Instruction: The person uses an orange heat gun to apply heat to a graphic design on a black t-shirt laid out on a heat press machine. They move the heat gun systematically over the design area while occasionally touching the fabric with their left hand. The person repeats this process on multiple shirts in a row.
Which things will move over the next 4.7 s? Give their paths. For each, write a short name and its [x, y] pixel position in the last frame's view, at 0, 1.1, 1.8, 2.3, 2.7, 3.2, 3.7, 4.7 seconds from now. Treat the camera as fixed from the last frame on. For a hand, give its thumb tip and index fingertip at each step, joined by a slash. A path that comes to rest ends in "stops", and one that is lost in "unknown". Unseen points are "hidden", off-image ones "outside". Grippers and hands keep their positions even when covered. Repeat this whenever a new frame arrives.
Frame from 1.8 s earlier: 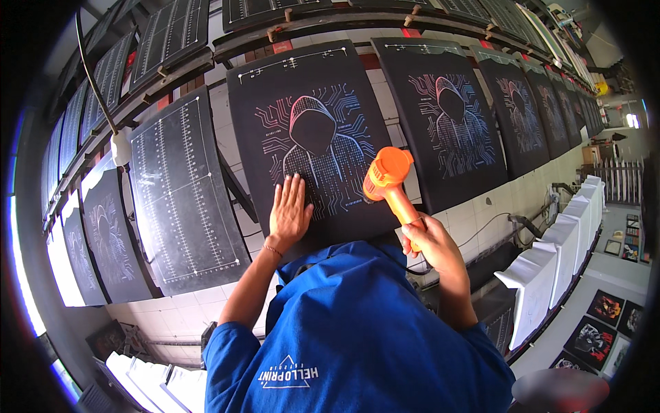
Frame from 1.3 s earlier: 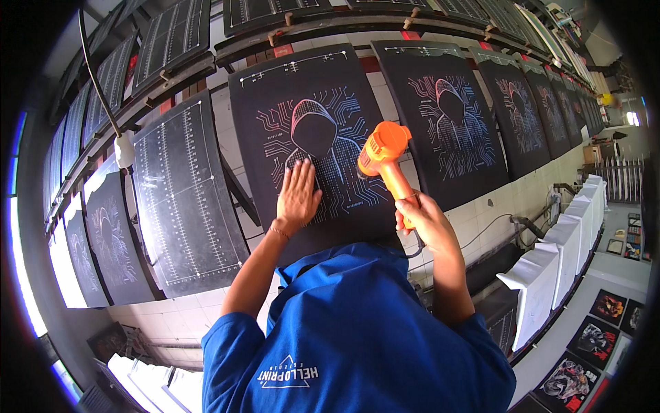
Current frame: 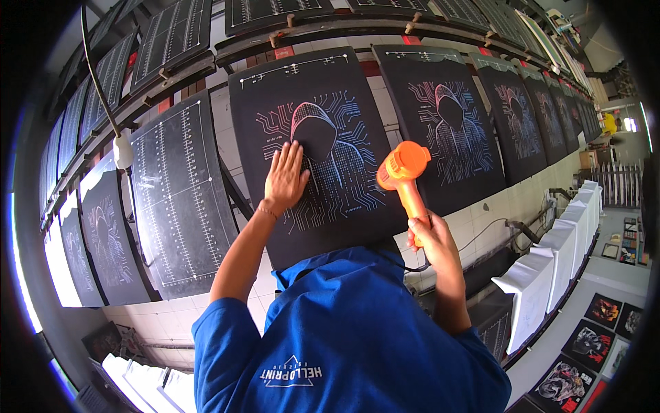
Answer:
orange heat gun: [403, 176] [383, 147] [362, 151] [337, 154] [380, 114] [308, 150] [347, 169] [517, 174]
black power cord with white plug: [122, 152] [122, 152] [122, 152] [122, 152] [122, 152] [122, 152] [68, 122] [255, 145]
left hand: [307, 171]/[300, 146] [307, 169]/[297, 146] [294, 146]/[284, 124] [313, 243]/[308, 216] unknown
right hand: [412, 220]/[409, 221] [401, 185]/[398, 189] [388, 190]/[384, 194] [362, 196]/[359, 198] [394, 155]/[390, 158] [331, 194]/[331, 195] [371, 217]/[365, 215] [517, 210]/[511, 201]

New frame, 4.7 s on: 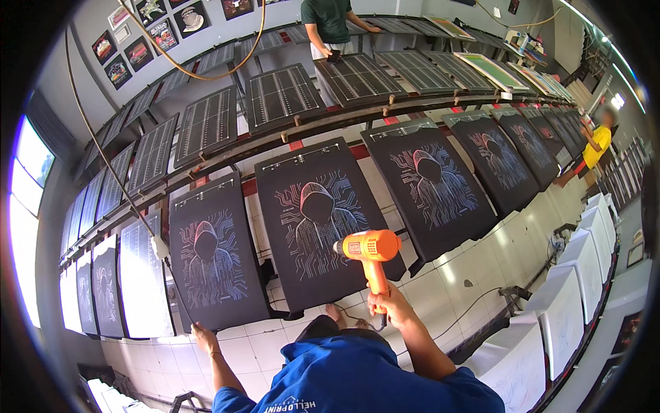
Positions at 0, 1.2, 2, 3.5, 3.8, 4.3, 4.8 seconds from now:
orange heat gun: [370, 254] [315, 153] [330, 150] [345, 154] [347, 160] [337, 168] [321, 163]
black power cord with white plug: [160, 248] [146, 262] [154, 259] [150, 243] stops
left hand: [196, 323]/[191, 324] [180, 329]/[178, 331] [204, 326]/[194, 331] [230, 240]/[215, 236] [245, 244]/[230, 237] [216, 300]/[202, 301] [216, 292]/[203, 294]
right hand: [370, 297]/[370, 287] [327, 169]/[332, 177] [340, 165]/[345, 172] [354, 170]/[359, 178] [361, 176]/[365, 182] [353, 186]/[358, 191] [335, 179]/[340, 185]

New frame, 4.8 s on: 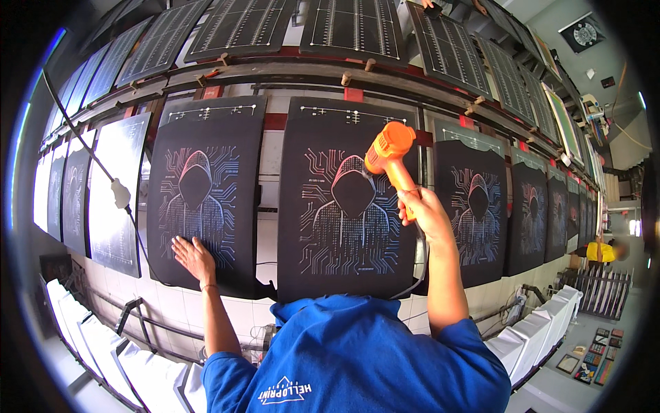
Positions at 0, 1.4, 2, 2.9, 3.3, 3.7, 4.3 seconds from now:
orange heat gun: [391, 157] [422, 191] [405, 189] [398, 207] [392, 210] [403, 213] [427, 222]
left hand: [194, 240]/[178, 237] [266, 240]/[253, 219] [267, 236]/[260, 213] [269, 235]/[261, 216] [270, 236]/[262, 218] [270, 237]/[262, 218] [269, 236]/[258, 212]
right hand: [401, 191]/[400, 198] [425, 226]/[423, 231] [415, 222]/[412, 226] [403, 242]/[399, 244] [400, 246]/[394, 245] [402, 249]/[398, 250] [425, 253]/[420, 255]

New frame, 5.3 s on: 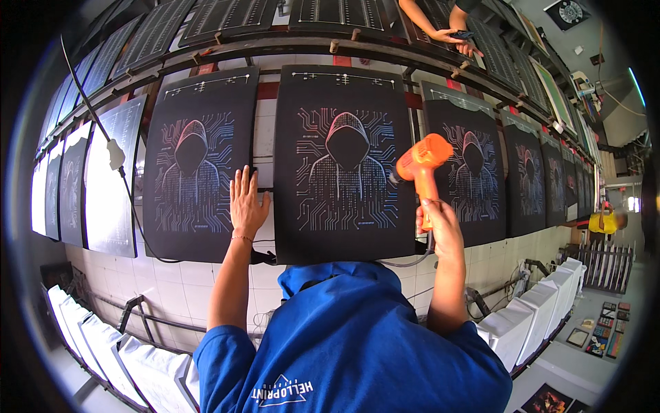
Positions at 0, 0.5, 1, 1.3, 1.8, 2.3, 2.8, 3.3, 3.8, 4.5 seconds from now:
orange heat gun: [422, 166] [373, 168] [389, 173] [351, 180] [391, 180] [411, 184] [409, 192] [422, 203] [403, 196] [423, 218]
right hand: [426, 200]/[420, 203] [387, 207]/[382, 209] [397, 211]/[393, 214] [369, 220]/[365, 222] [400, 220]/[396, 224] [420, 221]/[415, 224] [423, 228]/[419, 232] [433, 238]/[428, 241] [417, 233]/[413, 236] [431, 255]/[427, 255]

